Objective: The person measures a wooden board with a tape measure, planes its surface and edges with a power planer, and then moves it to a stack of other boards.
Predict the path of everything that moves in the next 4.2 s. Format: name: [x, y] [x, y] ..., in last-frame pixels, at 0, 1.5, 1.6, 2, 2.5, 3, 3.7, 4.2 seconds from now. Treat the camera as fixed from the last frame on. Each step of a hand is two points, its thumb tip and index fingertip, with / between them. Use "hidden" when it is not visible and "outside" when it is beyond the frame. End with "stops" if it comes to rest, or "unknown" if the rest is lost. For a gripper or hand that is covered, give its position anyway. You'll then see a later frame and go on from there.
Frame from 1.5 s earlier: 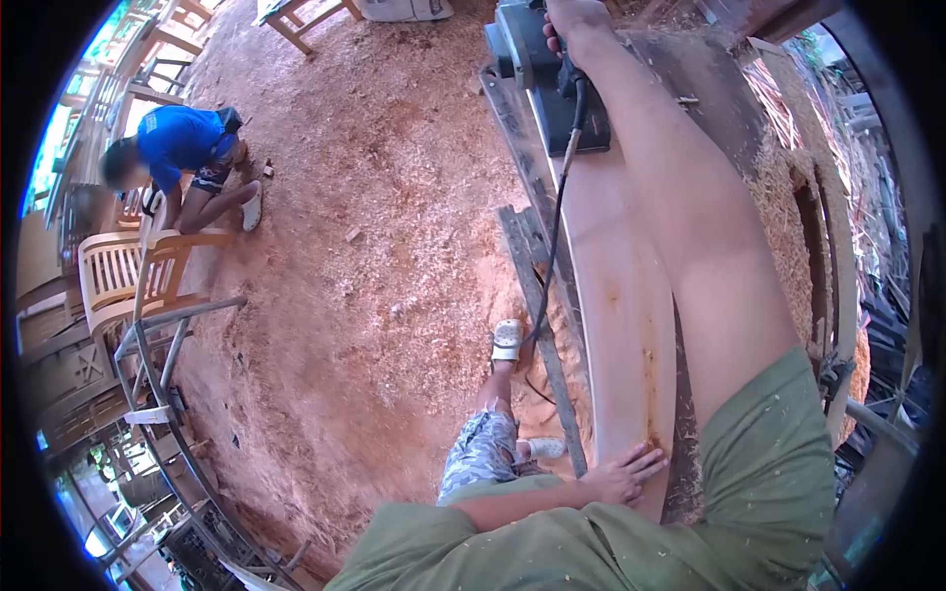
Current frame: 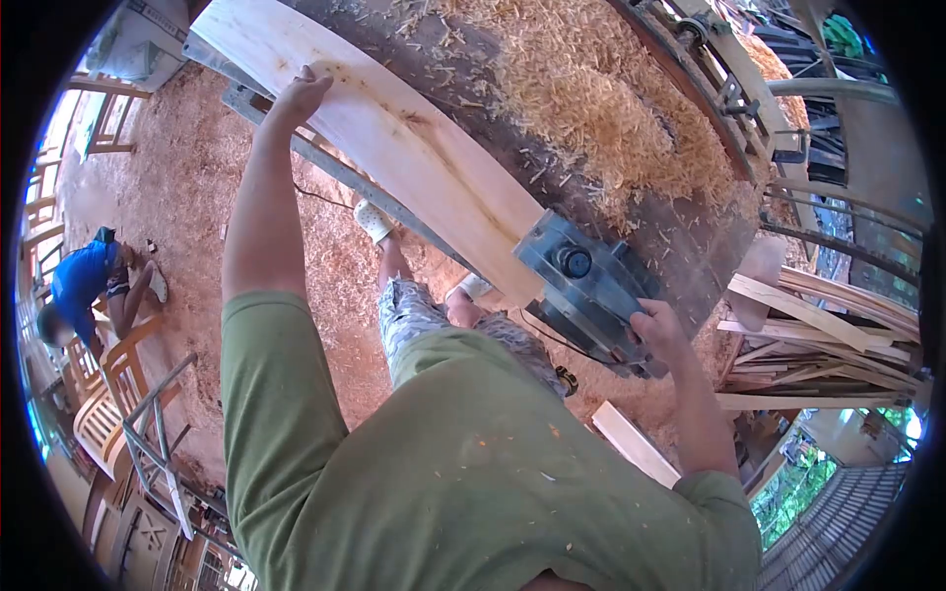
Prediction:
blue-grey electric power planer: [594, 290] [347, 92] [331, 79] [282, 41] [234, 8] outside [271, 27] [656, 286]
pale wooden board with a brown streak: [387, 136] [280, 117] [280, 117] [317, 109] [348, 76] [367, 86] [392, 120] [392, 120]
left hand: [332, 76]/[304, 70] [308, 149]/[318, 156] [373, 170]/[376, 172] [291, 113]/[323, 125] [293, 106]/[321, 114] [301, 111]/[322, 118] [284, 173]/[310, 174] [324, 316]/[325, 318]
right hand: [631, 318]/[632, 331] [327, 46]/[348, 83] [309, 35]/[332, 69] [258, 2]/[277, 29] outside outside [269, 16]/[280, 21] [692, 300]/[675, 307]

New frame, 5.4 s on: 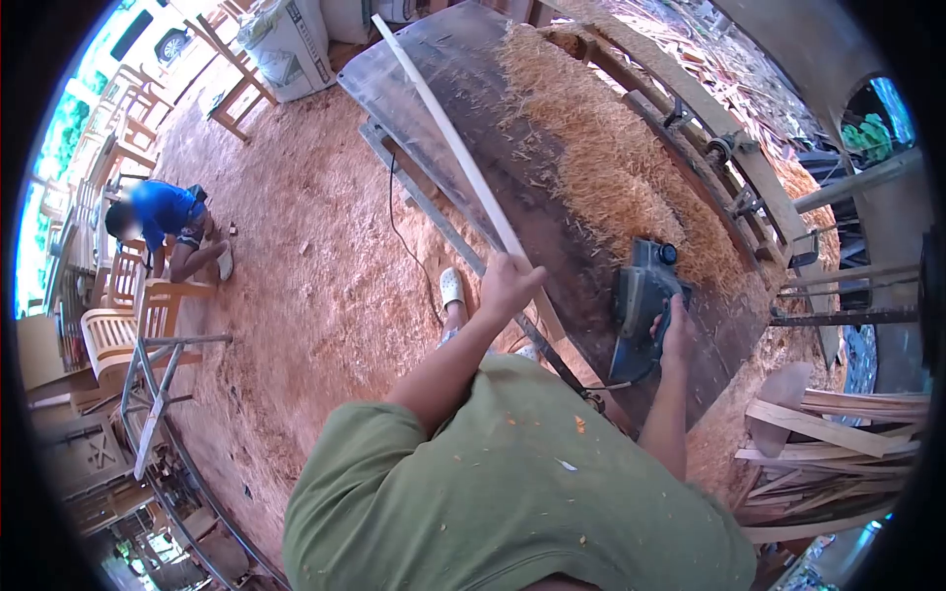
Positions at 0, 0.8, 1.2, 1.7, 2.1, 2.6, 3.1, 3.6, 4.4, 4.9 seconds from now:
blue-grey electric power planer: [647, 307] [646, 302] [646, 302] [653, 332] [608, 343] [597, 330] [548, 269] [484, 190] [435, 141] [390, 88]
pale wooden board with a brown streak: [485, 199] [471, 173] [474, 182] [476, 197] [467, 195] [473, 201] [485, 201] [455, 171] [554, 293] [506, 213]
left hand: [538, 273]/[526, 276] [493, 186]/[486, 199] [497, 196]/[483, 201] [461, 142]/[452, 151] [444, 136]/[441, 144] [442, 137]/[438, 148] [445, 139]/[441, 149] [415, 125]/[427, 141] [589, 346]/[587, 340] [510, 175]/[518, 168]
right hand: [676, 297]/[662, 303] [567, 318]/[580, 310] [677, 302]/[663, 309] [702, 330]/[672, 346] [647, 379]/[634, 390] [634, 359]/[625, 377] [569, 258]/[567, 290] [480, 150]/[491, 188] [426, 94]/[439, 129] [367, 44]/[380, 72]

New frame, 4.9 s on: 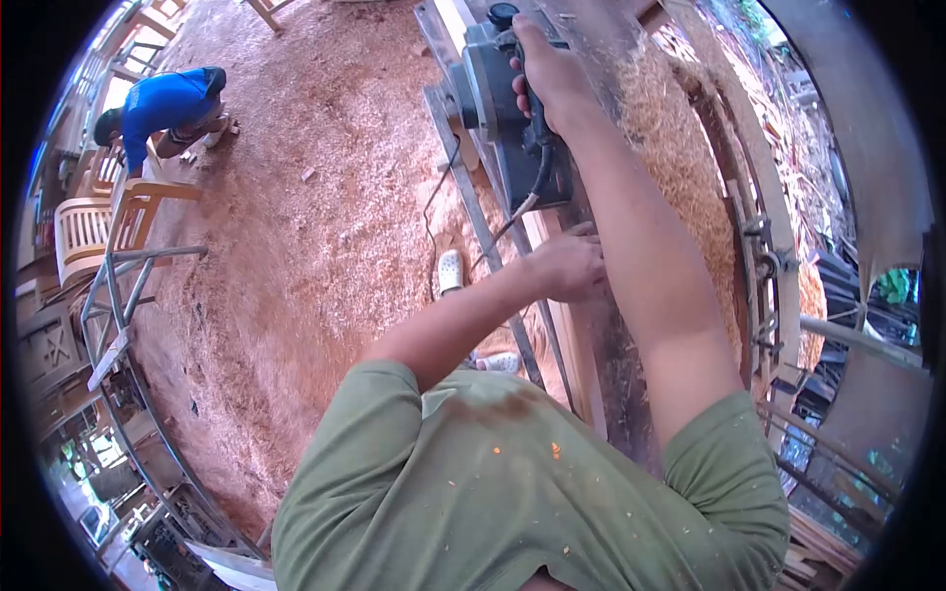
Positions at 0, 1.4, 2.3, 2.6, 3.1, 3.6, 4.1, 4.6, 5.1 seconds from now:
blue-grey electric power planer: [514, 96] outside [673, 477] [701, 428] stops
pale wooden board with a brown streak: [550, 236] [499, 99] [593, 291] [605, 313] [457, 349] [369, 511] [355, 570] outside outside
left hand: [609, 285]/[618, 274] [582, 293]/[590, 284] [600, 374]/[575, 362] [601, 415]/[592, 409] [448, 491]/[439, 476] [372, 574]/[376, 573] [447, 583]/[447, 574] outside outside
right hand: [516, 21]/[513, 69] outside [701, 482]/[687, 480] [726, 440]/[714, 433] [554, 385]/[546, 373] [355, 475]/[357, 461] [343, 559]/[341, 548] outside outside/[286, 588]

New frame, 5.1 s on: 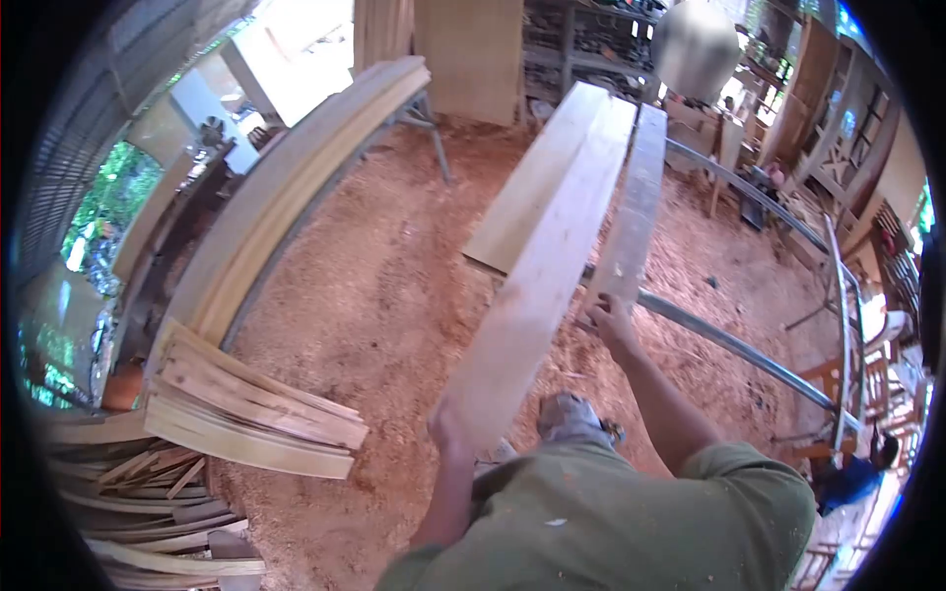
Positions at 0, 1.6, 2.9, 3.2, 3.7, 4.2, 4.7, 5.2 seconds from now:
pale wooden board with a brown streak: [547, 273] [581, 224] [581, 224] [581, 224] [581, 224] hidden hidden hidden
wooden board with dark knots and cracks: [263, 393] [263, 393] [266, 440] [320, 529] outside outside outside outside
left hand: [446, 397]/[455, 388] [418, 480]/[419, 483] [423, 564]/[433, 554] [365, 574]/[377, 560] outside outside outside outside
right hand: [589, 307]/[598, 295] [414, 330]/[409, 315] [204, 470]/[205, 471] outside outside outside outside outside

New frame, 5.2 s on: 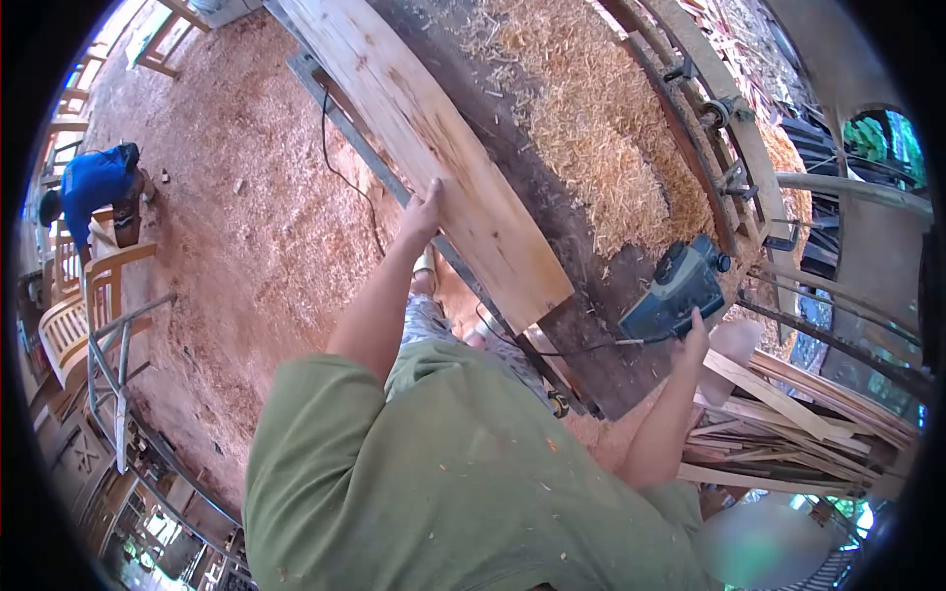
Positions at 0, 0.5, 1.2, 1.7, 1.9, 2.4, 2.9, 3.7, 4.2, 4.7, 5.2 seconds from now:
blue-grey electric power planer: [680, 288] [650, 350] [548, 346] [487, 257] [447, 203] [368, 109] [317, 40] [542, 341] [481, 245] [369, 103] [314, 32]
wooden board with dark knots and cracks: [429, 155] [461, 183] [464, 187] [430, 145] [407, 119] [415, 136] [423, 135] [433, 155] [411, 124] [358, 85] [368, 91]
left hand: [436, 181]/[429, 201] [438, 184]/[430, 204] [411, 106]/[382, 97] [408, 103]/[386, 104] [379, 84]/[372, 102] [489, 295]/[478, 297] [472, 271]/[473, 280] [396, 85]/[372, 81] [394, 81]/[373, 87] [456, 233]/[447, 230] [482, 207]/[486, 202]
right hand: [694, 310]/[698, 314] [678, 342]/[667, 346] [570, 387]/[568, 390] [500, 280]/[501, 297] [455, 202]/[458, 230] [369, 81]/[377, 115] outside/[315, 27] [570, 384]/[568, 389] [503, 270]/[506, 294] [370, 82]/[378, 115] [302, 3]/[313, 30]

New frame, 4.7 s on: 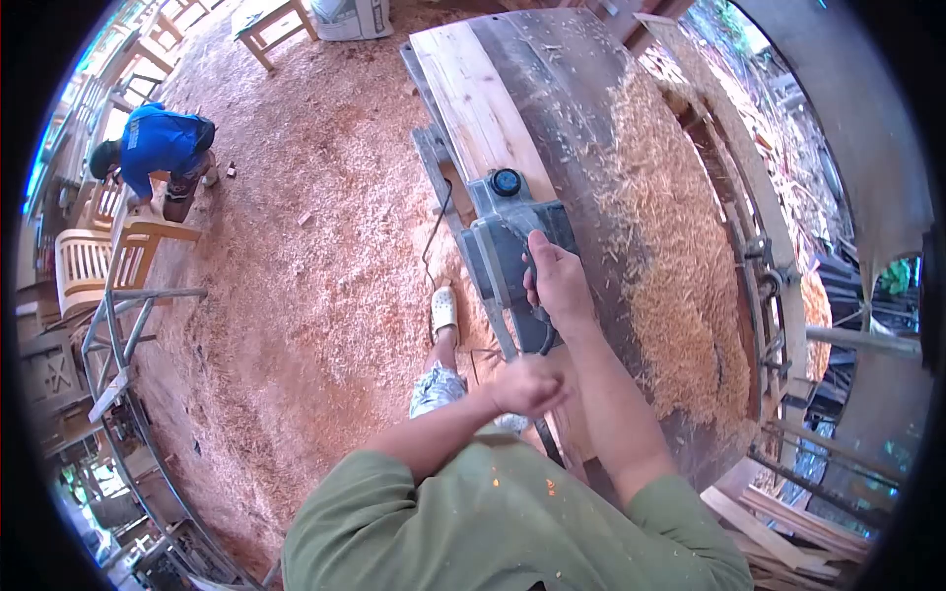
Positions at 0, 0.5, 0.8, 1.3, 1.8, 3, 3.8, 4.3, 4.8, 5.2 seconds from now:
blue-grey electric power planer: [517, 248] [469, 126] [442, 75] [423, 33] [466, 107] [630, 436] [574, 246] [512, 111] [467, 35] [453, 20]
wooden board with dark knots and cracks: [517, 229] [510, 224] [501, 179] [492, 149] [509, 199] [544, 285] [532, 271] [532, 242] [508, 187] [506, 168]
left hand: [559, 396]/[552, 391] [578, 367]/[579, 360] [583, 363]/[584, 351] [579, 360]/[580, 355] [553, 345]/[542, 345] [493, 220]/[485, 231] [475, 227]/[487, 240] [485, 240]/[498, 248] [493, 250]/[504, 268] [495, 248]/[508, 262]
right hand: [534, 236]/[526, 268] [474, 94]/[473, 131] [443, 32]/[446, 67] outside/[420, 11] [476, 77]/[471, 107] [649, 468]/[638, 475] [587, 223]/[576, 257] [516, 67]/[514, 102] outside/[464, 19] outside/[450, 5]

